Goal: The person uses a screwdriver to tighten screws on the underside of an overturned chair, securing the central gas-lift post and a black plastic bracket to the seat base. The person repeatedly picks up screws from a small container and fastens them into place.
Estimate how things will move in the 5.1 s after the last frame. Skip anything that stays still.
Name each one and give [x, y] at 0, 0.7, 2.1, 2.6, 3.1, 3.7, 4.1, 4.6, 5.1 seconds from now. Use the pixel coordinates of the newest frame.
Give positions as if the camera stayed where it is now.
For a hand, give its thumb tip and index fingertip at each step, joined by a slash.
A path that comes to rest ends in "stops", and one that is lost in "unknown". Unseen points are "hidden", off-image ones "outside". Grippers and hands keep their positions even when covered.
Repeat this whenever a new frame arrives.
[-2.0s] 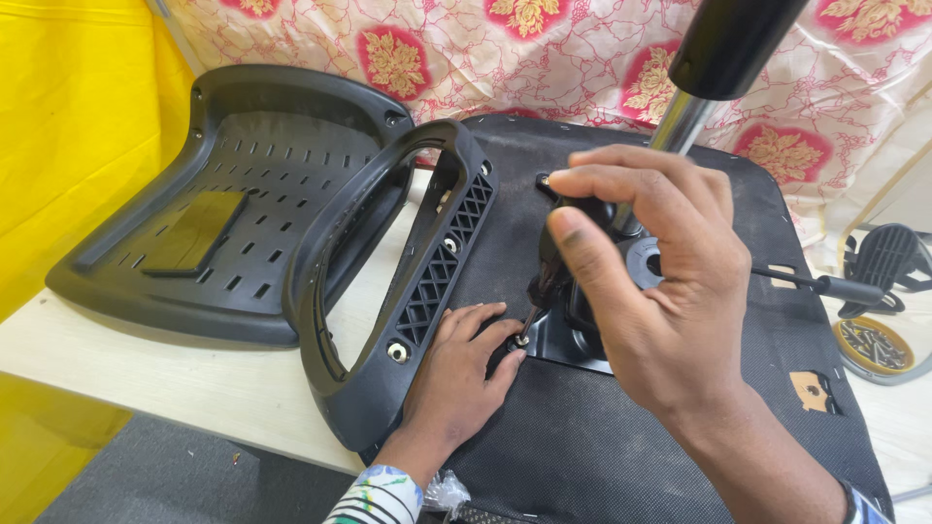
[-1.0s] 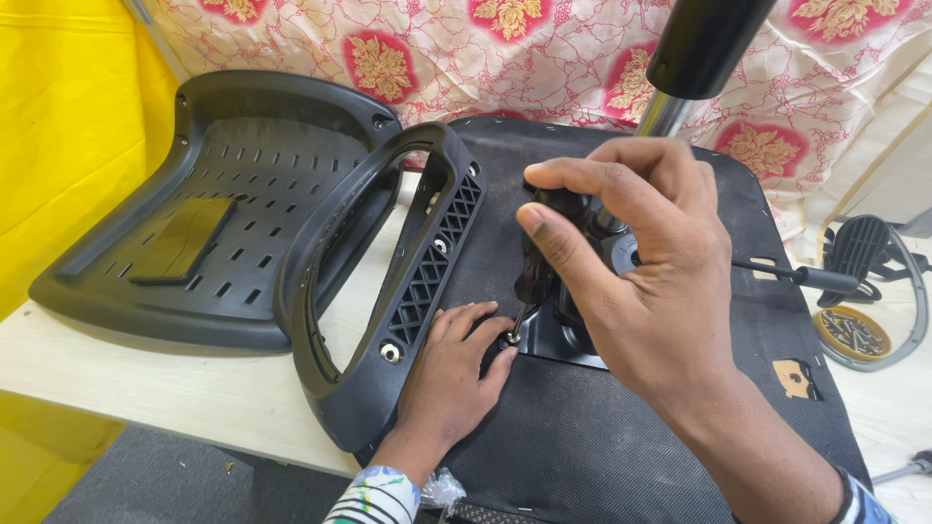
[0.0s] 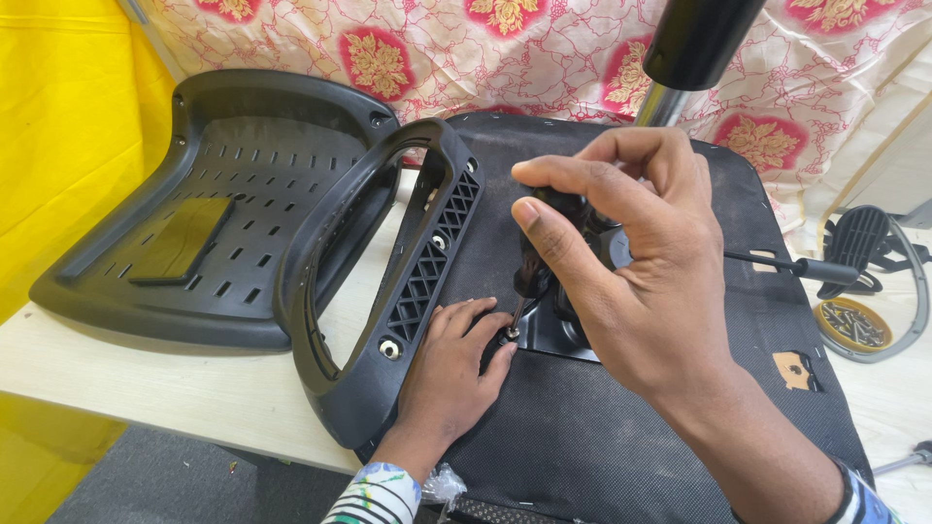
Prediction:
right hand: [530, 213]/[531, 175] [538, 212]/[533, 162] [554, 201]/[518, 170] [547, 208]/[513, 175] [533, 207]/[505, 175] [536, 219]/[509, 176] [518, 202]/[507, 157] [538, 214]/[526, 182] [561, 205]/[528, 170]

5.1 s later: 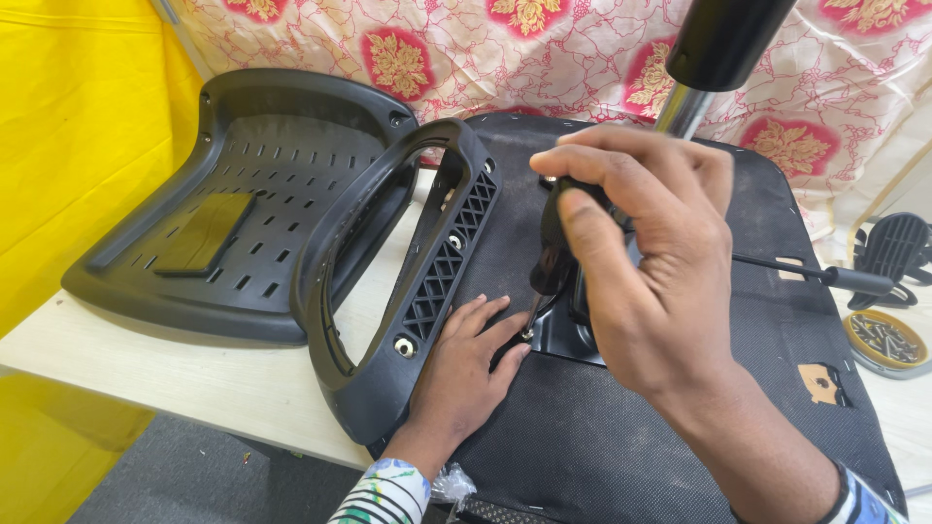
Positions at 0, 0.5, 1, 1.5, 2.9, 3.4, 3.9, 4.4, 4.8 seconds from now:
right hand: [580, 205]/[547, 169] [572, 186]/[536, 171] [578, 187]/[532, 162] [587, 186]/[542, 160] [571, 204]/[549, 157] [586, 203]/[550, 164] [572, 204]/[534, 170] [567, 217]/[551, 161] [537, 226]/[542, 171]

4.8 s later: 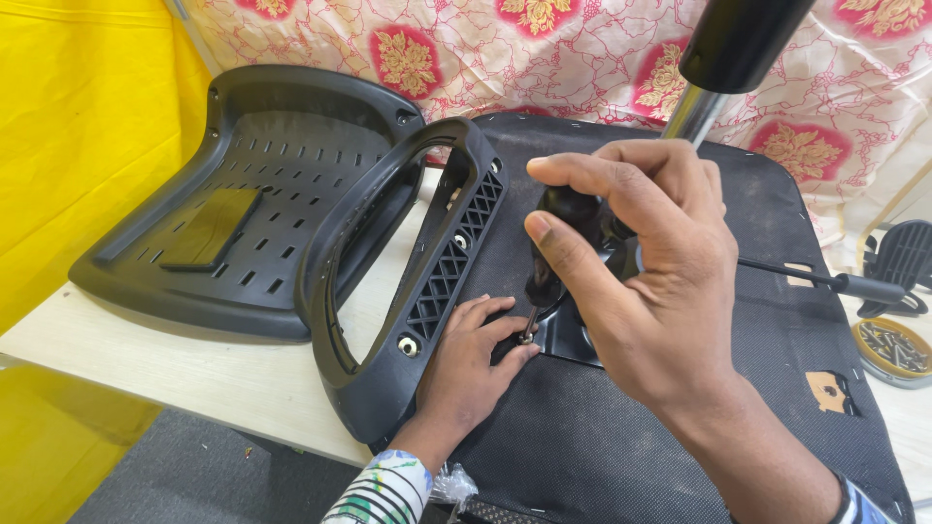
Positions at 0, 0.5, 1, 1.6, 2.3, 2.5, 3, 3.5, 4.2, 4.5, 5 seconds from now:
black-handled screwdriver: [549, 262] [554, 248] [605, 258] [633, 328] [757, 443] [823, 482] outside outside outside outside outside
metal screw: [526, 336] [522, 339] [517, 339] [484, 362] [538, 397] hidden hidden hidden outside hidden hidden
left hand: [534, 351]/[528, 327] [535, 351]/[529, 334] [528, 348]/[522, 331] [512, 357]/[499, 361] [575, 403]/[544, 413] [652, 451]/[617, 453] [877, 503]/[832, 450] outside outside outside outside
right hand: [539, 227]/[545, 171] [522, 259]/[541, 172] [578, 235]/[641, 180] [668, 278]/[736, 278] [861, 430]/[890, 463] outside/[907, 494] outside outside outside outside outside

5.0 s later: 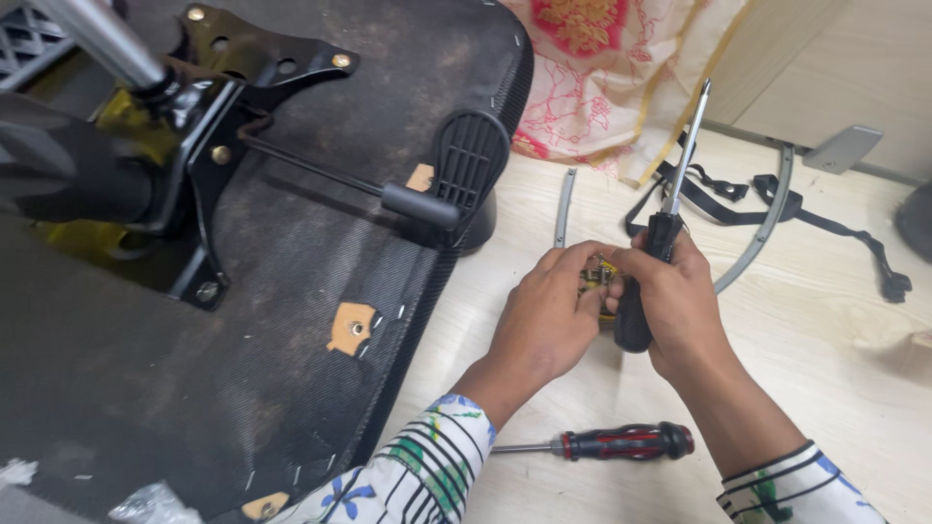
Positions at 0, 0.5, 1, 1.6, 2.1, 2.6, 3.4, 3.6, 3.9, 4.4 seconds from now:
black-handled screwdriver: [660, 240] [499, 235] [174, 236] [124, 184] [136, 48] [207, 36] outside outside outside outside
left hand: [596, 293]/[598, 250] [471, 280]/[474, 245] [131, 286]/[232, 274] outside outside [209, 4]/outside [302, 71]/[333, 50] [298, 68]/[331, 50] [296, 68]/[329, 50] [297, 73]/[325, 37]
right hand: [616, 249]/[635, 242] [546, 207]/[488, 244] [202, 288]/[242, 267] [109, 225]/[182, 189] [124, 74]/[172, 38] [183, 45]/[235, 22] outside outside outside outside

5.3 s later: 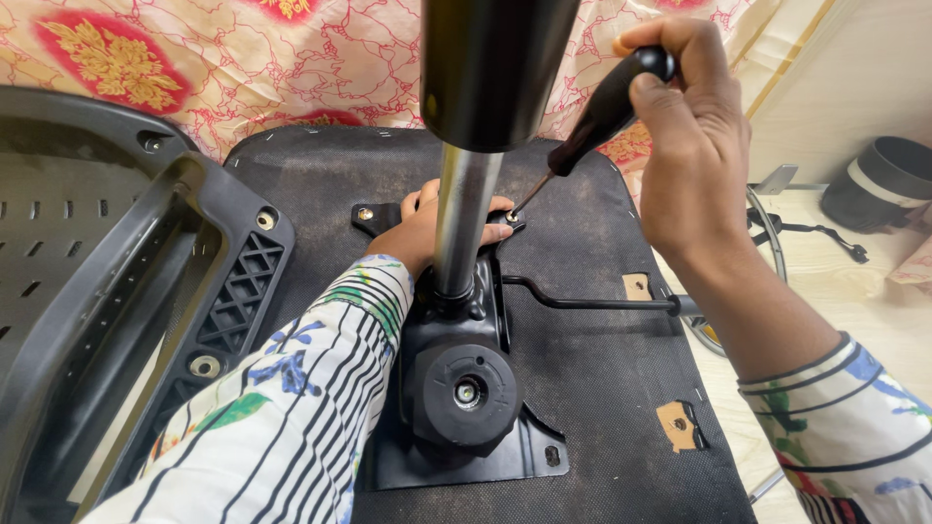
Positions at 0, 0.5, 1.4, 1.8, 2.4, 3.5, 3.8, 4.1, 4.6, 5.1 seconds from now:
black-handled screwdriver: [596, 122] [594, 118] [591, 110] [593, 115] [600, 111] [595, 111] [584, 110] stops
left hand: [510, 236]/[508, 212] [512, 237]/[512, 215] [512, 233]/[513, 211] [509, 236]/[510, 213] [511, 233]/[513, 210] [522, 257]/[502, 205] stops
right hand: [631, 63]/[621, 40] [636, 71]/[636, 24] [630, 53]/[618, 8] [624, 73]/[618, 19] [619, 69]/outside [646, 73]/[611, 36] [606, 64]/[601, 24] [595, 69]/[611, 29] [590, 72]/[604, 37] [581, 68]/[605, 33]

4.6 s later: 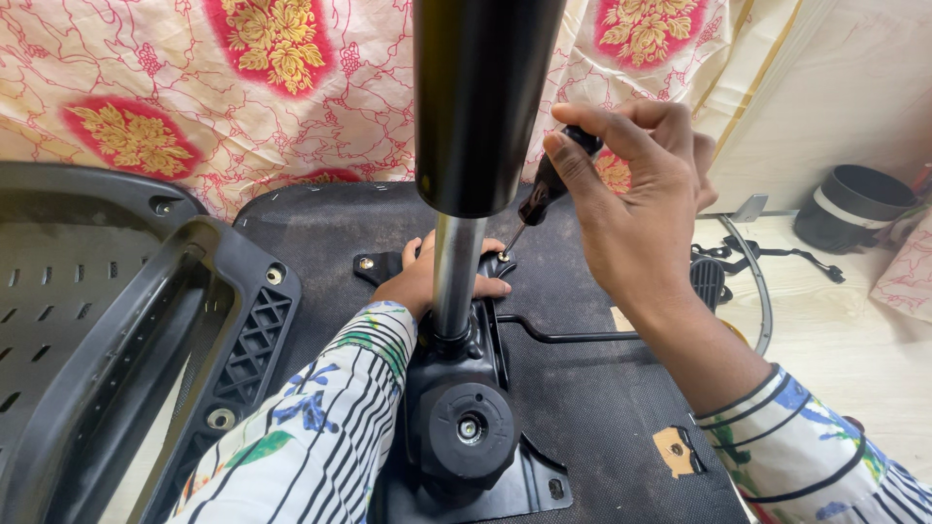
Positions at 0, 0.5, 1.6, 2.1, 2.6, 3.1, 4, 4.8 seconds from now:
right hand: [556, 145]/[566, 116] [548, 143]/[566, 112] [558, 141]/[560, 110] [565, 143]/[562, 93] [551, 139]/[554, 98] [564, 131]/[570, 93] [537, 150]/[550, 109] [536, 144]/[549, 100]

